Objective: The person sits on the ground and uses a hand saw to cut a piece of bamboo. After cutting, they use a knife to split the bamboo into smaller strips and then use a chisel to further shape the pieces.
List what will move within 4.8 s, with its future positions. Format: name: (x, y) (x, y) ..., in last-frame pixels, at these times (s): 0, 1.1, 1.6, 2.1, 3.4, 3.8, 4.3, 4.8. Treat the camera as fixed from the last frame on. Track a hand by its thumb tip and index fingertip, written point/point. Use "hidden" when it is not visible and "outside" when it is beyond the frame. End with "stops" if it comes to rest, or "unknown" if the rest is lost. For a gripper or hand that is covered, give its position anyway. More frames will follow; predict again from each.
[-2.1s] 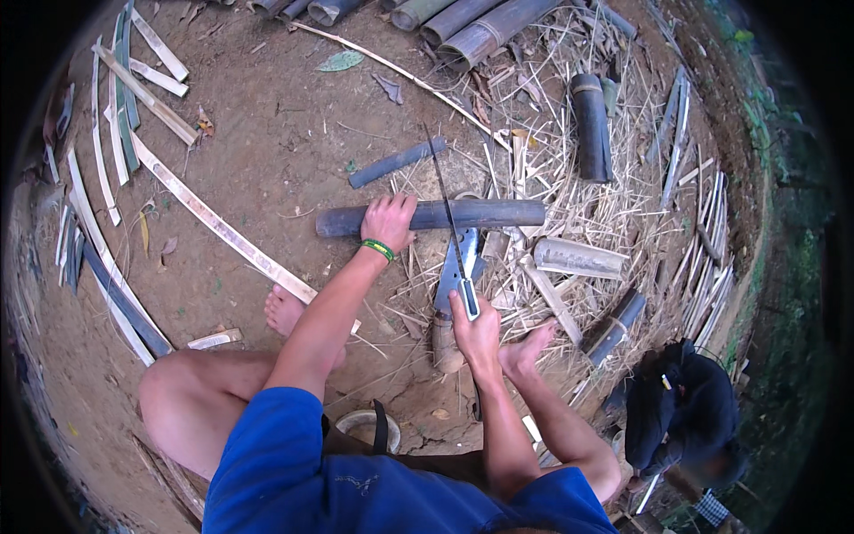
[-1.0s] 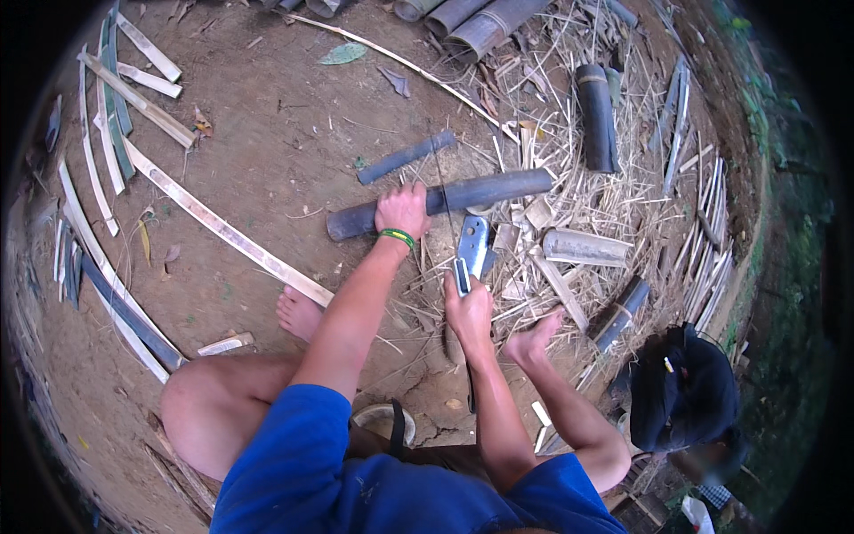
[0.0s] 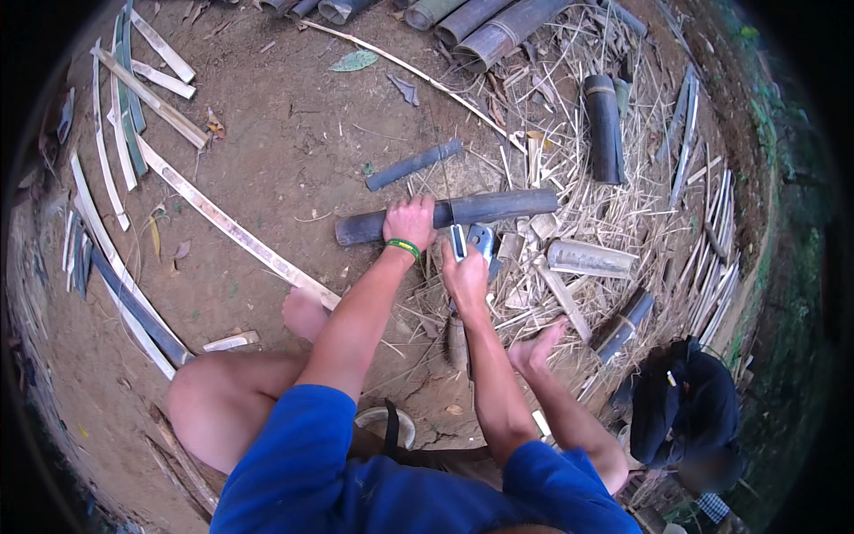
hand saw with black and white handle: (454, 218) (457, 266) (457, 216) (471, 232) (460, 262) (459, 263) (458, 264) (455, 251)
left hand: (429, 230)/(426, 207) (424, 229)/(422, 209) (431, 227)/(427, 209) (429, 228)/(421, 204) (431, 235)/(424, 214) (443, 219)/(426, 210) (445, 220)/(426, 214) (430, 237)/(425, 215)
right hand: (453, 267)/(460, 271) (455, 295)/(458, 295) (451, 255)/(457, 263) (465, 257)/(468, 265) (455, 290)/(460, 300) (454, 289)/(460, 296) (453, 293)/(460, 301) (449, 281)/(456, 292)

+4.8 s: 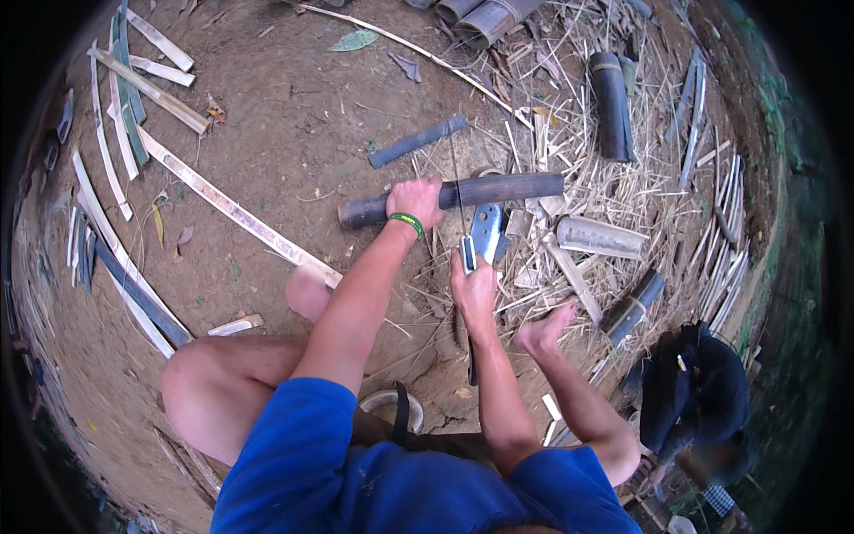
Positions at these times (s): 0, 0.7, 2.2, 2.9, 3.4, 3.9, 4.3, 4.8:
hand saw with black and white handle: (463, 227) (467, 233) (465, 217) (467, 224) (468, 219) (467, 236) (467, 215) (471, 260)
left hand: (438, 213)/(432, 191) (438, 212)/(434, 192) (452, 198)/(438, 194) (447, 213)/(435, 192) (443, 213)/(434, 192) (437, 209)/(432, 193) stops
right hand: (458, 257)/(464, 269) (460, 257)/(467, 268) (459, 248)/(464, 257) (459, 247)/(464, 261) (458, 245)/(465, 258) (458, 254)/(464, 264) (461, 246)/(467, 252) (462, 278)/(469, 282)

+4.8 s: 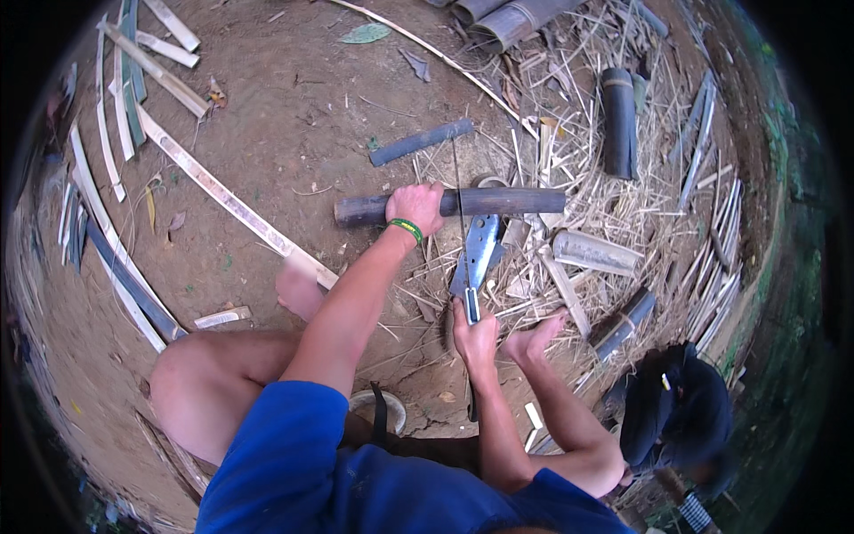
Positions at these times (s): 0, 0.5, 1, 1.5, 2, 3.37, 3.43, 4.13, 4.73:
hand saw with black and white handle: (467, 267) (468, 222) (470, 236) (471, 267) (469, 201) (468, 211) (466, 214) (468, 227) (466, 250)
dark bamboo tube: (450, 203) (454, 203) (456, 205) (452, 209) (459, 202) (458, 191) (454, 195) (457, 191) (455, 186)
right hand: (456, 285)/(462, 288) (455, 261)/(458, 269) (457, 256)/(464, 261) (464, 280)/(468, 280) (457, 232)/(461, 244) (453, 234)/(455, 247) (455, 236)/(458, 250) (455, 247)/(458, 256) (454, 275)/(458, 273)

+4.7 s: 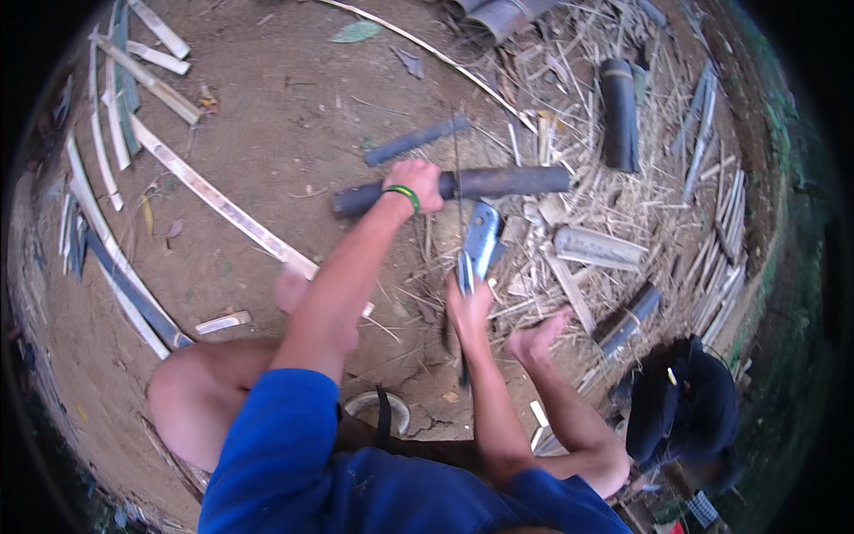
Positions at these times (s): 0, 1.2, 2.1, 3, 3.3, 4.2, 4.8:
hand saw with black and white handle: (463, 250) (516, 262) (550, 261) stops
dark bamboo tube: (451, 184) (448, 165) (314, 269) (312, 301) (254, 175) (253, 57) (370, 253)
short dark bamboo tube piece: hidden hidden hidden hidden hidden (451, 269) (403, 211)
left hand: (430, 202)/(427, 186) (449, 193)/(423, 165) (193, 293)/(180, 252) (190, 292)/(173, 273) (112, 234)/(89, 197) (309, 101)/(283, 70) (374, 220)/(386, 232)
right hand: (452, 275)/(456, 273) (496, 281)/(495, 286) (437, 293)/(451, 263) (417, 318)/(435, 294) (471, 213)/(484, 138) (430, 282)/(451, 262) (479, 292)/(504, 284)

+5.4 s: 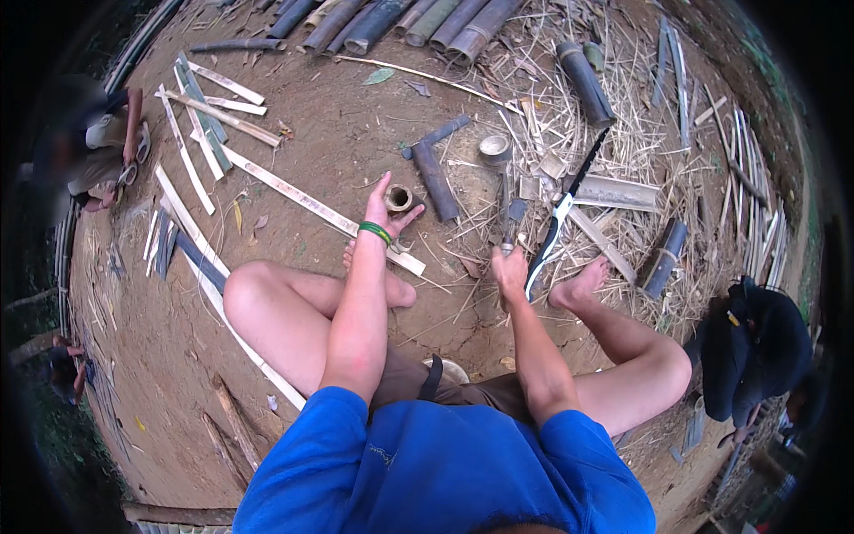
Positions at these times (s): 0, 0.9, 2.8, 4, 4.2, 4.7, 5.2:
machete with wooden handle: (507, 220) (395, 221) (404, 215) (408, 221) (405, 218) (413, 213) (413, 227)
left hand: (388, 173)/(403, 185) (395, 190)/(400, 179) (399, 195)/(399, 187) (406, 189)/(402, 194) (405, 189)/(403, 193) (364, 182)/(362, 175) (475, 163)/(484, 126)
right hand: (496, 247)/(510, 253) (420, 256)/(434, 254) (425, 256)/(436, 259) (424, 259)/(434, 263) (422, 258)/(433, 264) (418, 251)/(432, 258) (418, 251)/(433, 258)

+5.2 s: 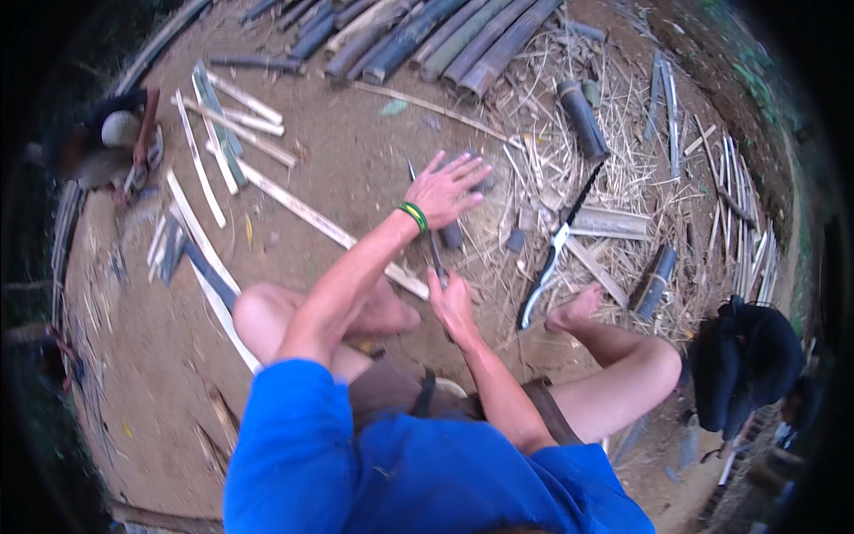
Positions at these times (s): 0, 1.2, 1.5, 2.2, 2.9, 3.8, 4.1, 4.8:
machete with wooden handle: (432, 243) (408, 228) (396, 231) (420, 230) (424, 243) (426, 270) (426, 268) (398, 249)
short dark bamboo tube piece: (451, 230) (451, 230) (451, 230) (451, 230) (451, 230) (451, 230) (451, 230) (444, 207)
thick dark bamboo section with node ring: (654, 280) (654, 280) (657, 276) (581, 60) (420, 215) (529, 218) (529, 247) (529, 247)
left hand: (489, 188)/(497, 155) (441, 286)/(429, 282) (431, 290)/(425, 295) (444, 285)/(436, 285) (440, 279)/(432, 279) (443, 287)/(439, 295) (449, 287)/(444, 294) (431, 270)/(433, 280)
right hand: (430, 269)/(442, 277) (562, 241)/(571, 243) (634, 283)/(666, 296) (550, 149)/(595, 97) (459, 245)/(469, 189) (520, 236)/(551, 229) (489, 273)/(497, 256) (451, 253)/(455, 237)

